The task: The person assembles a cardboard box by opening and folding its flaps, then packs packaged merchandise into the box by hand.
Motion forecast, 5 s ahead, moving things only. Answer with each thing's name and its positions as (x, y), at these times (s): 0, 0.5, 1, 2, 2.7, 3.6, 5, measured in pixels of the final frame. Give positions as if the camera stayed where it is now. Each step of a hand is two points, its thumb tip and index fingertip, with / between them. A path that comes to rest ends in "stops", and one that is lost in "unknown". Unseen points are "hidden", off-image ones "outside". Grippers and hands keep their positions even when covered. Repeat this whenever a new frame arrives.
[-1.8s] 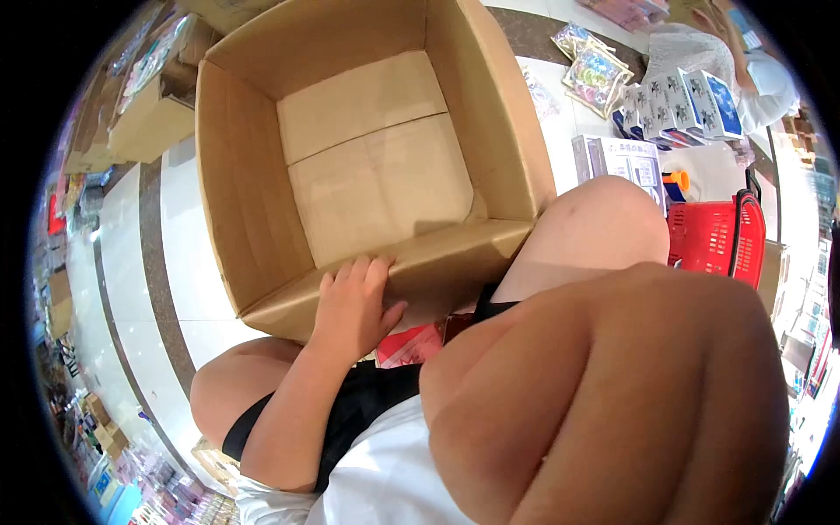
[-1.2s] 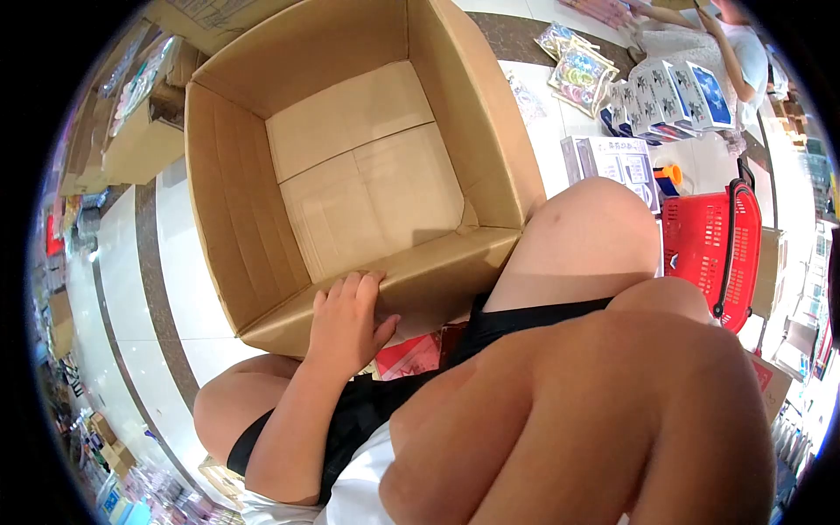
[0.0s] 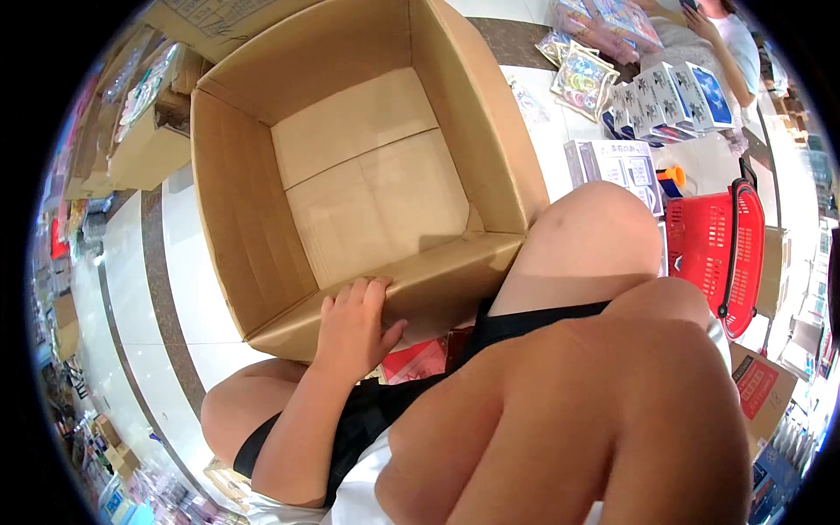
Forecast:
large open cardboard box: (367, 181) (366, 182) (363, 162) (369, 158) (331, 164) (292, 152) (312, 143)
left hand: (397, 324)/(385, 282) (394, 318)/(385, 282) (385, 296)/(375, 274) (358, 309)/(353, 300) (339, 332)/(351, 302) (321, 273)/(339, 248) (336, 299)/(344, 273)
right hand: (562, 507)/(551, 523) (563, 522)/outside (501, 460)/(497, 480) (673, 106)/(674, 116) (502, 94)/(528, 79) (414, 123)/(425, 126) (622, 40)/(604, 40)

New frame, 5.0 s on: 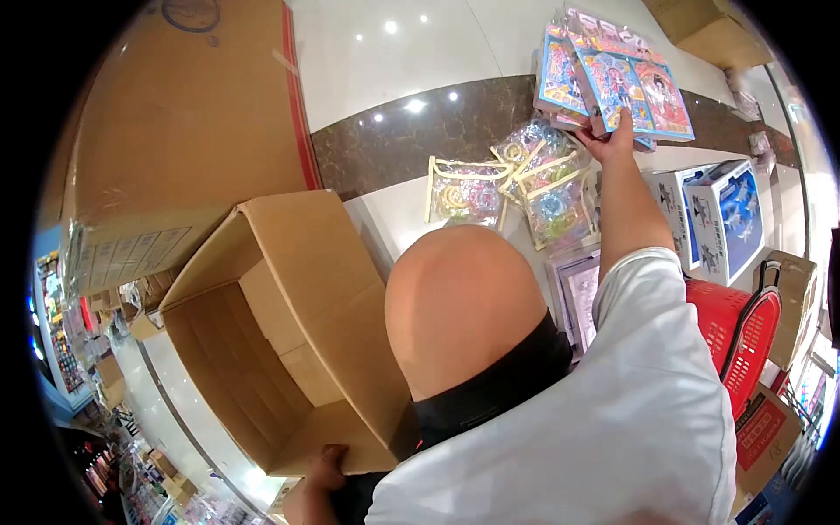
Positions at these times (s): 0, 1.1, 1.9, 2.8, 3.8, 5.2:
large open cardboard box: (291, 335) (283, 338) (295, 341) (293, 364) (293, 364) (279, 399)
stack of pink and blue toy sets: (627, 84) (606, 83) (569, 103) (184, 378) (262, 309) (265, 305)
left hand: (341, 471)/(344, 449) (340, 468)/(345, 448) (340, 466)/(342, 444) (225, 500)/(226, 442) (279, 334)/(282, 327) (352, 486)/(354, 480)
right hand: (625, 110)/(600, 111) (567, 84)/(545, 95) (590, 145)/(569, 136) (320, 523)/(276, 395) (277, 284)/(272, 244) (339, 406)/(331, 391)

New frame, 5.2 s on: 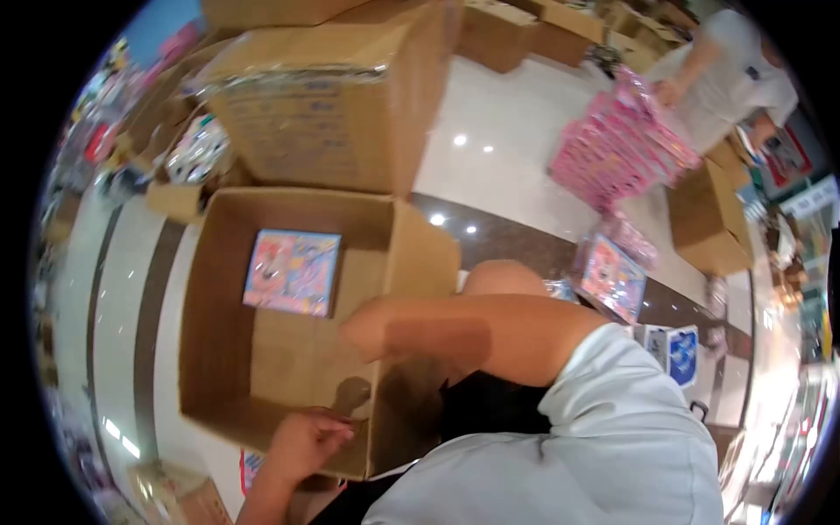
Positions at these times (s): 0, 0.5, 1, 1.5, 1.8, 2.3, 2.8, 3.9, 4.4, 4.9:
large open cardboard box: (312, 328) (302, 341) (303, 337) (302, 337) (301, 337) (301, 336) (302, 336) (282, 396) (286, 405) (285, 388)
left hand: (341, 434)/(345, 430) (372, 462)/(347, 460) (389, 460)/(355, 466) (380, 455)/(359, 459) (372, 454)/(354, 459) (373, 455)/(356, 457) (373, 456)/(357, 456) (382, 464)/(377, 458) (381, 451)/(381, 441) (398, 457)/(398, 456)
right hand: (370, 359)/(360, 350) (376, 361)/(358, 339) (373, 359)/(358, 339) (370, 363)/(356, 338) (370, 362)/(352, 338) (369, 363)/(352, 338) (369, 364)/(353, 338) (385, 370)/(363, 346) (387, 362)/(361, 345) (388, 380)/(369, 353)

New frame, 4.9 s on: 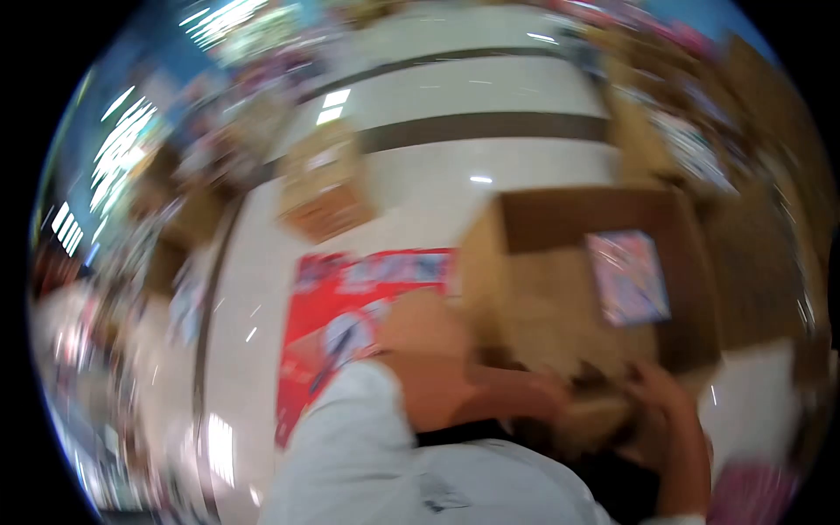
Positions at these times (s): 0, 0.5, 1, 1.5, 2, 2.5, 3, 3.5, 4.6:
large open cardboard box: (588, 302) (625, 315) (630, 319) (631, 322) (628, 322) (624, 323) (608, 309) (595, 286) (779, 274)
left hand: (542, 413)/(540, 412) (534, 421)/(533, 401) (536, 420)/(535, 399) (541, 420)/(540, 397) (542, 422)/(545, 397) (538, 425)/(555, 396) (530, 431)/(535, 405) (520, 402)/(522, 390) (777, 297)/(769, 296)
right hand: (620, 388)/(627, 364) (617, 382)/(620, 355) (623, 385)/(627, 358) (626, 387)/(630, 360) (623, 387)/(628, 359) (619, 389)/(626, 359) (640, 406)/(649, 376) (632, 388)/(640, 370) unknown

